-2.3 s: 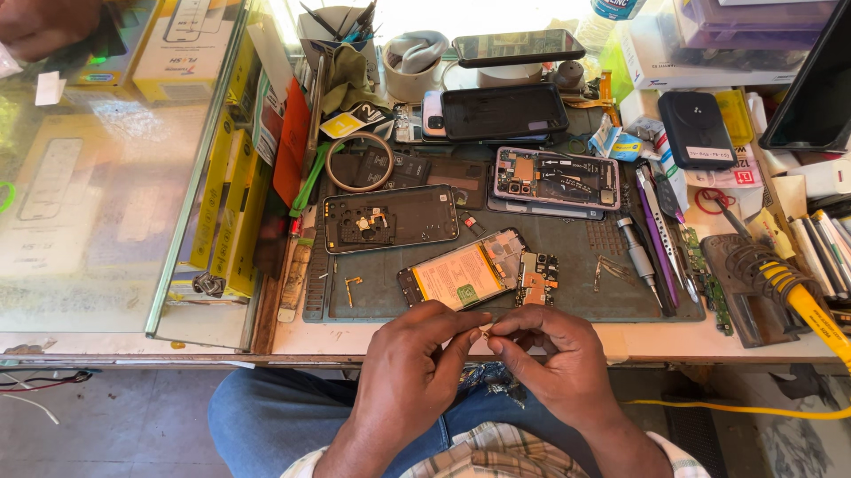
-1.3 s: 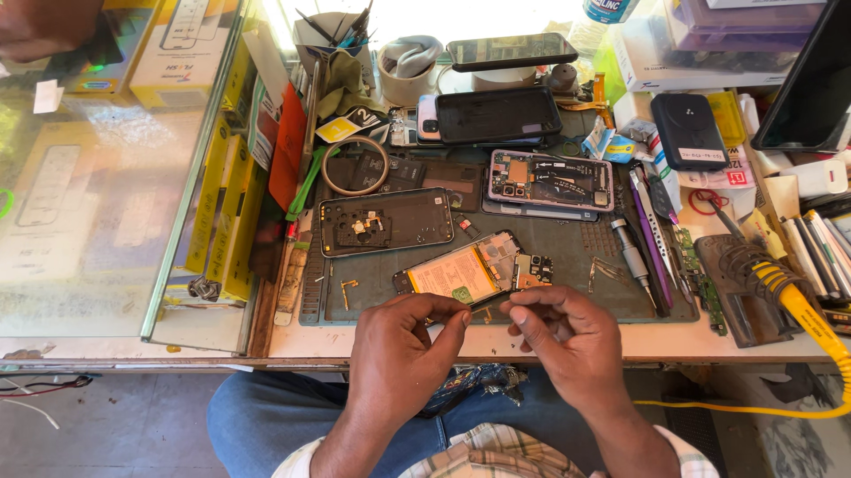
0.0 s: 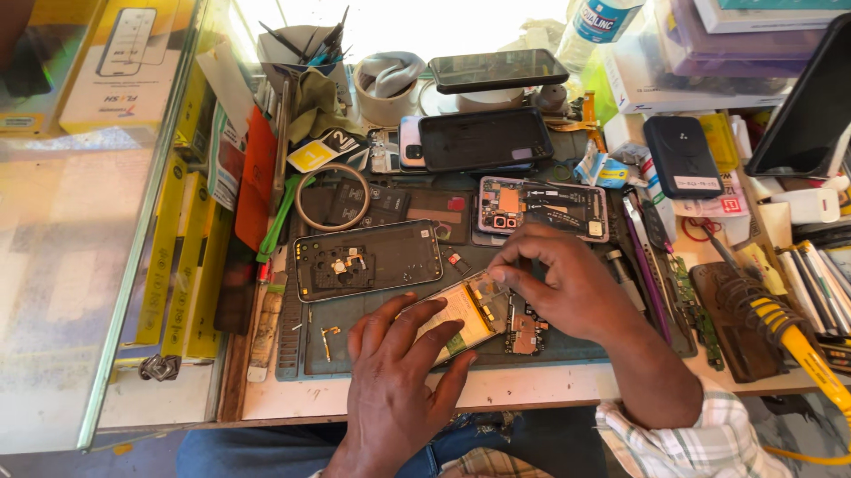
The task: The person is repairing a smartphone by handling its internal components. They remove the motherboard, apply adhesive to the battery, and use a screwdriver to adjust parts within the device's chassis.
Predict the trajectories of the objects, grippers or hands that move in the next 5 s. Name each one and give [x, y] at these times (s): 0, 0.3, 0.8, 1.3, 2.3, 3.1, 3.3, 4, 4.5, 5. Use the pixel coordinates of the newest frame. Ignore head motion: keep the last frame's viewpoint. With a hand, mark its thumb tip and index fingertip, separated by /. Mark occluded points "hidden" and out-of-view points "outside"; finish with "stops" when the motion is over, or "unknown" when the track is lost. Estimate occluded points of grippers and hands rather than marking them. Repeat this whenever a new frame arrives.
small orange flex cable: [487, 276] [544, 267] [559, 289] stops
blue and white glue tube: [601, 169] [601, 169] [601, 169] [601, 169] [641, 146] [452, 444] [475, 449] [512, 460] [506, 460] [522, 427]
small white glue cap: hidden hidden hidden hidden hidden hidden hidden hidden [463, 469] [397, 448]
left hand: [466, 358]/[452, 323] [461, 350]/[445, 317] [459, 354]/[445, 325] [459, 357]/[445, 328] [450, 359]/[440, 333] [461, 471]/[448, 422] outside/[452, 440] [469, 476]/[455, 475] [451, 453]/[426, 468] [383, 436]/[417, 436]
right hand: [493, 276]/[494, 273] [565, 269]/[568, 265] [576, 288]/[582, 286] [576, 292]/[582, 289] [658, 152]/[668, 148] outside/[480, 462] [477, 474]/[479, 412] outside/[514, 449] [508, 477]/[515, 453] [531, 451]/[533, 423]

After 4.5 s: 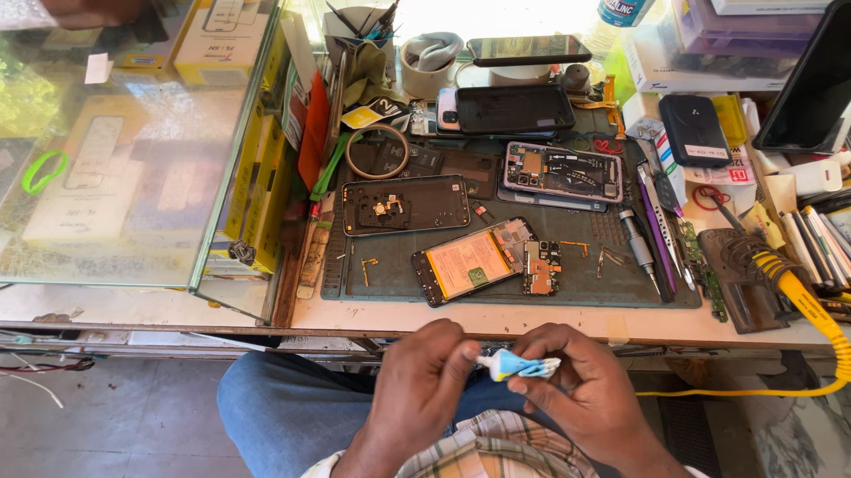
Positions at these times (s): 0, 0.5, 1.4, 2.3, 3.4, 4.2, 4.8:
blue and white glue tube: [519, 365] [534, 349] [523, 372] [525, 378] [582, 176] [536, 205] [532, 208]
small white glue cap: [481, 360] [425, 342] [479, 362] [479, 367] hidden hidden hidden
left hand: [472, 341]/[448, 362] [413, 330]/[442, 335] [466, 362]/[463, 361] [470, 357]/[467, 370] [464, 321]/[449, 316] [475, 305]/[450, 312] [474, 300]/[451, 310]
right hand: [519, 383]/[527, 363] [541, 364]/[544, 344] [524, 389]/[536, 365] [527, 391]/[535, 367] [574, 196]/[574, 184] [531, 218]/[539, 213] [526, 224]/[539, 207]

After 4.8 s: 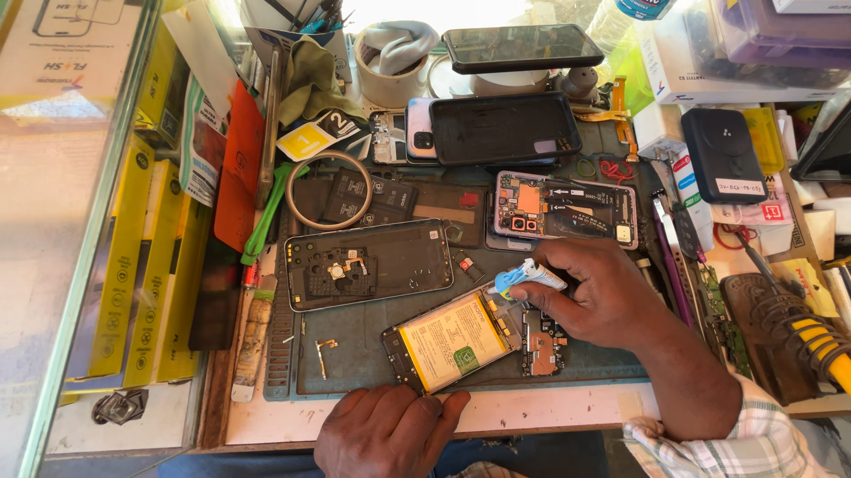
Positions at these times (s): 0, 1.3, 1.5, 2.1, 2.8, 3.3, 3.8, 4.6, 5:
blue and white glue tube: [527, 279] [525, 279] [525, 280] [526, 278] [528, 273] [529, 273] [544, 254] [562, 242] [542, 251]
left hand: [458, 396]/[430, 415] [457, 395]/[430, 411] [456, 396]/[429, 414] [457, 396]/[430, 412] [458, 397]/[429, 414] [456, 401]/[426, 400] [446, 394]/[374, 302] [438, 390]/[388, 315] [435, 396]/[396, 339]
right hand: [519, 294]/[534, 271] [517, 296]/[531, 276] [516, 299]/[532, 277] [517, 297]/[532, 274] [520, 290]/[532, 270] [521, 287]/[533, 273] [533, 270]/[538, 257] [555, 256]/[558, 249] [534, 270]/[529, 258]

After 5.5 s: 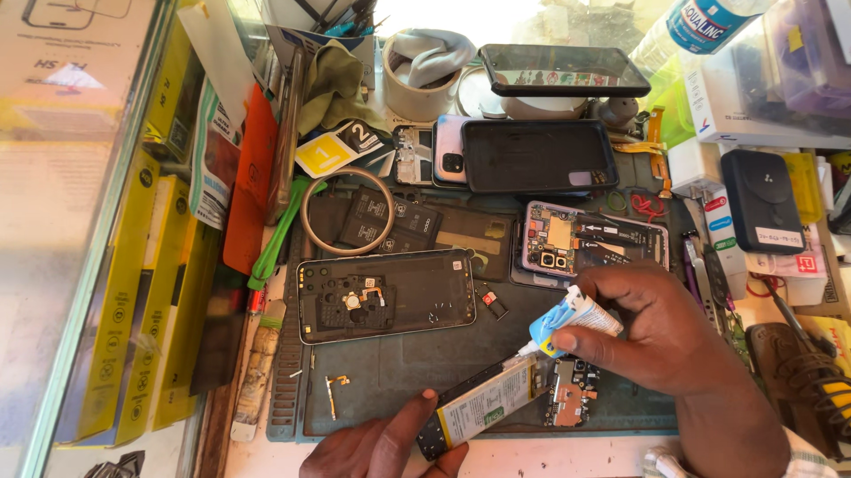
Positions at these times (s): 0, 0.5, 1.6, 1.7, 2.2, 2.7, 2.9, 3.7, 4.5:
blue and white glue tube: [569, 320] [563, 326] [579, 309] [572, 311] [563, 312] [577, 303] [557, 311] [579, 301] [592, 283]
left hand: [449, 450]/[419, 389] [451, 454]/[418, 390] [447, 449]/[415, 385] [446, 449]/[413, 384] [446, 447]/[413, 385] [446, 446]/[412, 383] [446, 447]/[414, 380] [445, 447]/[413, 383] [439, 443]/[405, 372]
right hand: [568, 344]/[567, 331] [562, 349]/[560, 334] [584, 327]/[576, 301] [570, 331]/[566, 314] [565, 329]/[562, 299] [580, 321]/[567, 288] [559, 331]/[560, 313] [577, 317]/[563, 287] [587, 300]/[583, 288]

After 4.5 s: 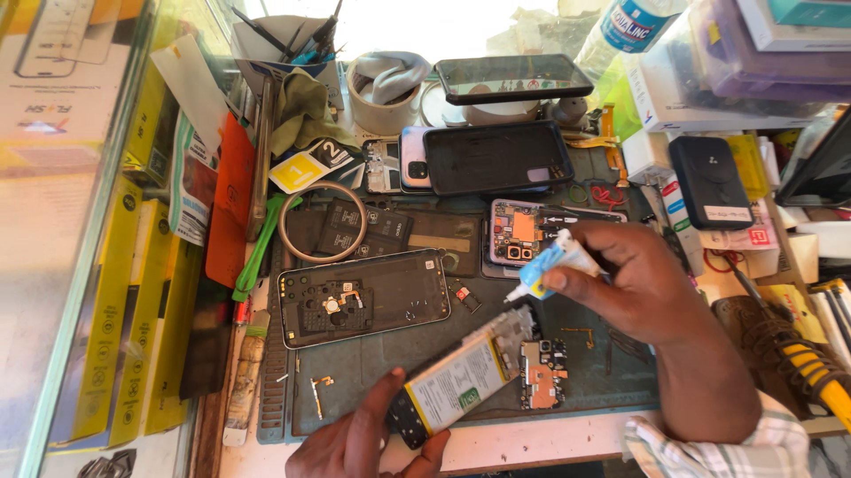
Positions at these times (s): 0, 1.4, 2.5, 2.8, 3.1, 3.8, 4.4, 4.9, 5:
blue and white glue tube: [555, 266] outside outside outside outside outside [647, 252] [611, 175] [611, 175]
small white glue cap: hidden hidden outside outside outside outside [623, 216] [619, 156] [618, 146]
left hand: [428, 433]/[389, 366] outside outside outside outside outside outside outside outside
right hand: [550, 281]/[548, 271] outside outside outside outside outside [651, 287]/[686, 265] [664, 197]/[690, 173] [628, 261]/[631, 248]

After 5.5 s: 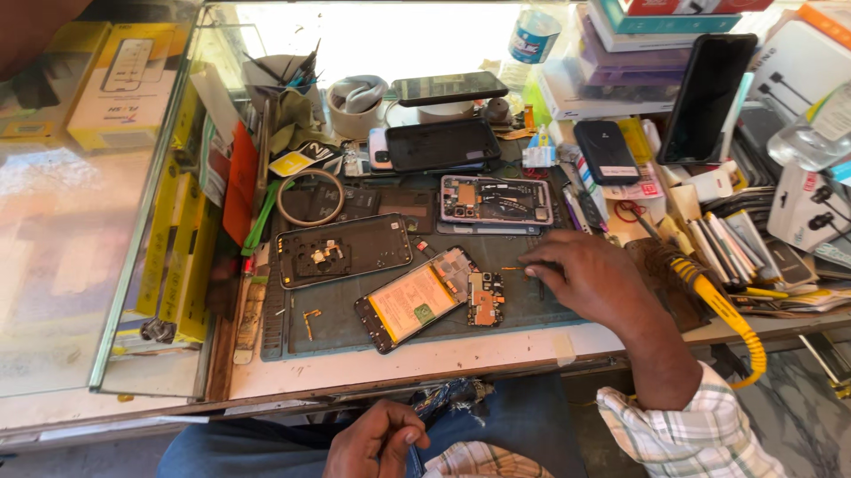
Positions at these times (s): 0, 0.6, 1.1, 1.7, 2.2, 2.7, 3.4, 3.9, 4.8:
small orange flex cable: [513, 268] [478, 246] [447, 226] [431, 240] [435, 246] [440, 247] [440, 254] stops
left hand: [414, 420]/[412, 429] [416, 424]/[408, 428] [408, 411]/[407, 420] [420, 407]/[402, 418] [439, 337]/[394, 270] [426, 329]/[403, 257] [452, 325]/[434, 272] [476, 329]/[444, 276] [495, 344]/[447, 271]
right hand: [532, 274]/[527, 263] [525, 264]/[526, 253] [462, 228]/[450, 220] [450, 239]/[440, 229] [451, 241]/[445, 231] [456, 241]/[450, 232] [458, 249]/[454, 241] stops

